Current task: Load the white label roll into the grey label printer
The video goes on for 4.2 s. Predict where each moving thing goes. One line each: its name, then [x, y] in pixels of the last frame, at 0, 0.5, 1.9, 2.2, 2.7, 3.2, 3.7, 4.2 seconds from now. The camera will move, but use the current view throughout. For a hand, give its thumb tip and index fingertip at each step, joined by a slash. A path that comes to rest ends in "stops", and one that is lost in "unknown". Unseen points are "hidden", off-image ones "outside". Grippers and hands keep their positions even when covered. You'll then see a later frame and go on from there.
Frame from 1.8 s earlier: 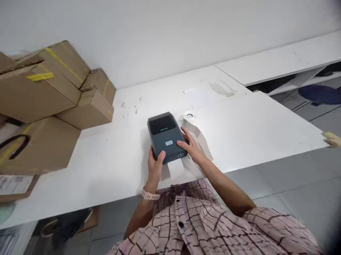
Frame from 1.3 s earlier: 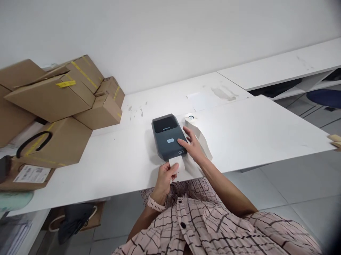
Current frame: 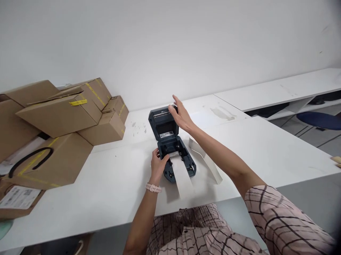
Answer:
large white label roll: [194, 142] [194, 142] [197, 138] [193, 134] [172, 151] stops
small white paper roll with black core: [174, 154] [174, 155] [215, 151] stops
left hand: [168, 154]/[160, 148] [164, 157]/[157, 147] [166, 155]/[155, 146] [164, 155]/[155, 146] [164, 156]/[155, 146] [164, 156]/[156, 147] [163, 155]/[159, 147] [174, 169]/[160, 160]
right hand: [170, 105]/[171, 94] [176, 155]/[168, 157] [203, 144]/[193, 133] [194, 139]/[186, 130] [173, 159]/[165, 149] [176, 174]/[170, 164] [177, 190]/[170, 168] [181, 195]/[170, 169]

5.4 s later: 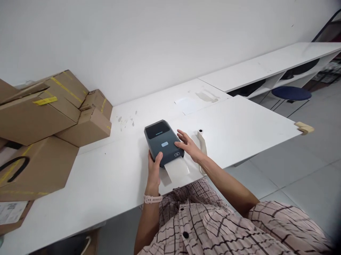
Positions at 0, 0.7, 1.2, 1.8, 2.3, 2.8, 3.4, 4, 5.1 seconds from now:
grey label printer: [164, 142] [164, 142] [162, 142] [163, 142] [162, 141] [156, 133] stops
large white label roll: hidden hidden hidden hidden hidden [161, 138] [161, 140] [182, 122] [182, 126]
small white paper roll with black core: [200, 133] [200, 133] [200, 133] [200, 133] [200, 133] [200, 133] [200, 133] [200, 133] [206, 128]
left hand: [161, 150]/[153, 144] [163, 159]/[154, 153] [175, 173]/[173, 183] [151, 158]/[148, 150] [147, 156]/[145, 146] [154, 145]/[149, 142] stops
right hand: [174, 143]/[176, 131] [176, 144]/[176, 135] [170, 152]/[165, 140] [183, 145]/[178, 135] [183, 138]/[174, 131] [147, 94]/[151, 85] [162, 146]/[148, 136] [184, 125]/[177, 117] [204, 131]/[200, 129]

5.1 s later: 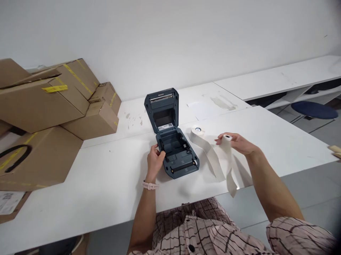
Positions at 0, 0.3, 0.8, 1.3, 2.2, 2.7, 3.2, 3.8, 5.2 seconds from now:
grey label printer: [170, 137] [170, 137] [169, 135] [169, 135] [169, 134] [169, 134] [172, 135] [178, 150] [178, 150]
small white paper roll with black core: [226, 140] [189, 140] [173, 149] [172, 149] [175, 149] stops
right hand: [226, 143]/[219, 140] [191, 146]/[182, 140] [172, 152]/[169, 149] [179, 170]/[171, 168] [183, 172]/[174, 170] [185, 176]/[176, 171] [176, 75]/[166, 83] [190, 155]/[192, 140] [183, 165]/[180, 157]

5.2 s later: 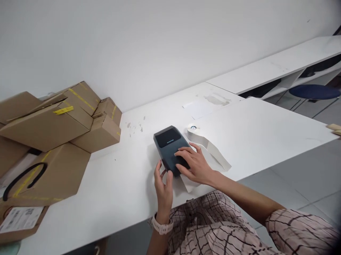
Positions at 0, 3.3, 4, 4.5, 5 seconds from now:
grey label printer: [173, 149] [168, 139] stops
large white label roll: [193, 130] [175, 137] [170, 145] stops
left hand: [167, 171]/[160, 162] [162, 153]/[151, 145] [163, 153]/[151, 145] [163, 153]/[153, 145] [174, 162]/[158, 153]
right hand: [179, 163]/[176, 156] [178, 141]/[173, 132] [176, 167]/[169, 156] [178, 178]/[171, 163] [180, 148]/[173, 138]

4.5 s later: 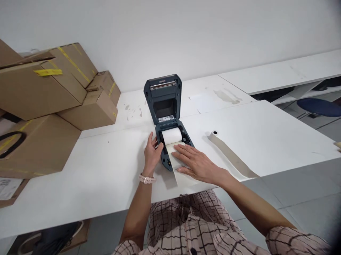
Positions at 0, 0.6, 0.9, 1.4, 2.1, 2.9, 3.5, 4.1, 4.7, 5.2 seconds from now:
grey label printer: [168, 127] [171, 127] [172, 127] [177, 143] [177, 143] [178, 143] [178, 144] [174, 129] [170, 128] [169, 126]
left hand: [162, 142]/[152, 132] [174, 154]/[157, 142] [176, 158]/[156, 144] [160, 153]/[151, 143] [175, 162]/[165, 153] [161, 166]/[159, 159] [161, 160]/[156, 148] [156, 134]/[153, 130] [163, 143]/[157, 135] [162, 144]/[159, 135]
right hand: [177, 172]/[171, 155] [188, 140]/[180, 128] [183, 63]/[170, 71] [191, 145]/[190, 132] [190, 148]/[190, 134] [181, 158]/[178, 148] [201, 152]/[195, 138] [184, 102]/[187, 83] [169, 108]/[167, 92] [178, 143]/[160, 124]

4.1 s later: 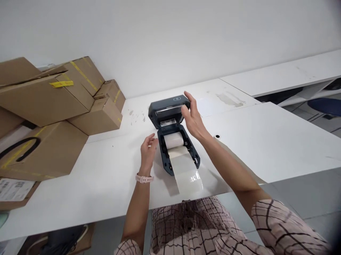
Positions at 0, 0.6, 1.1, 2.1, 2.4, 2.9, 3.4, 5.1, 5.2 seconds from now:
large white label roll: [174, 141] [174, 141] [174, 141] [199, 124] stops
small white paper roll with black core: [217, 137] hidden hidden [217, 139] [190, 135] [173, 145] [173, 145] [173, 141] [173, 141]
left hand: [157, 138]/[155, 134] [165, 147]/[159, 139] [163, 148]/[161, 139] [164, 147]/[160, 139] [163, 147]/[160, 139] [165, 147]/[160, 139] [167, 146]/[162, 138] stops
right hand: [183, 108]/[185, 89] [169, 113]/[167, 98] [179, 147]/[161, 129] [222, 142]/[213, 140] [195, 141]/[182, 137] [174, 148]/[168, 144] [179, 160]/[174, 158] [185, 168]/[176, 158] [191, 153]/[182, 140]

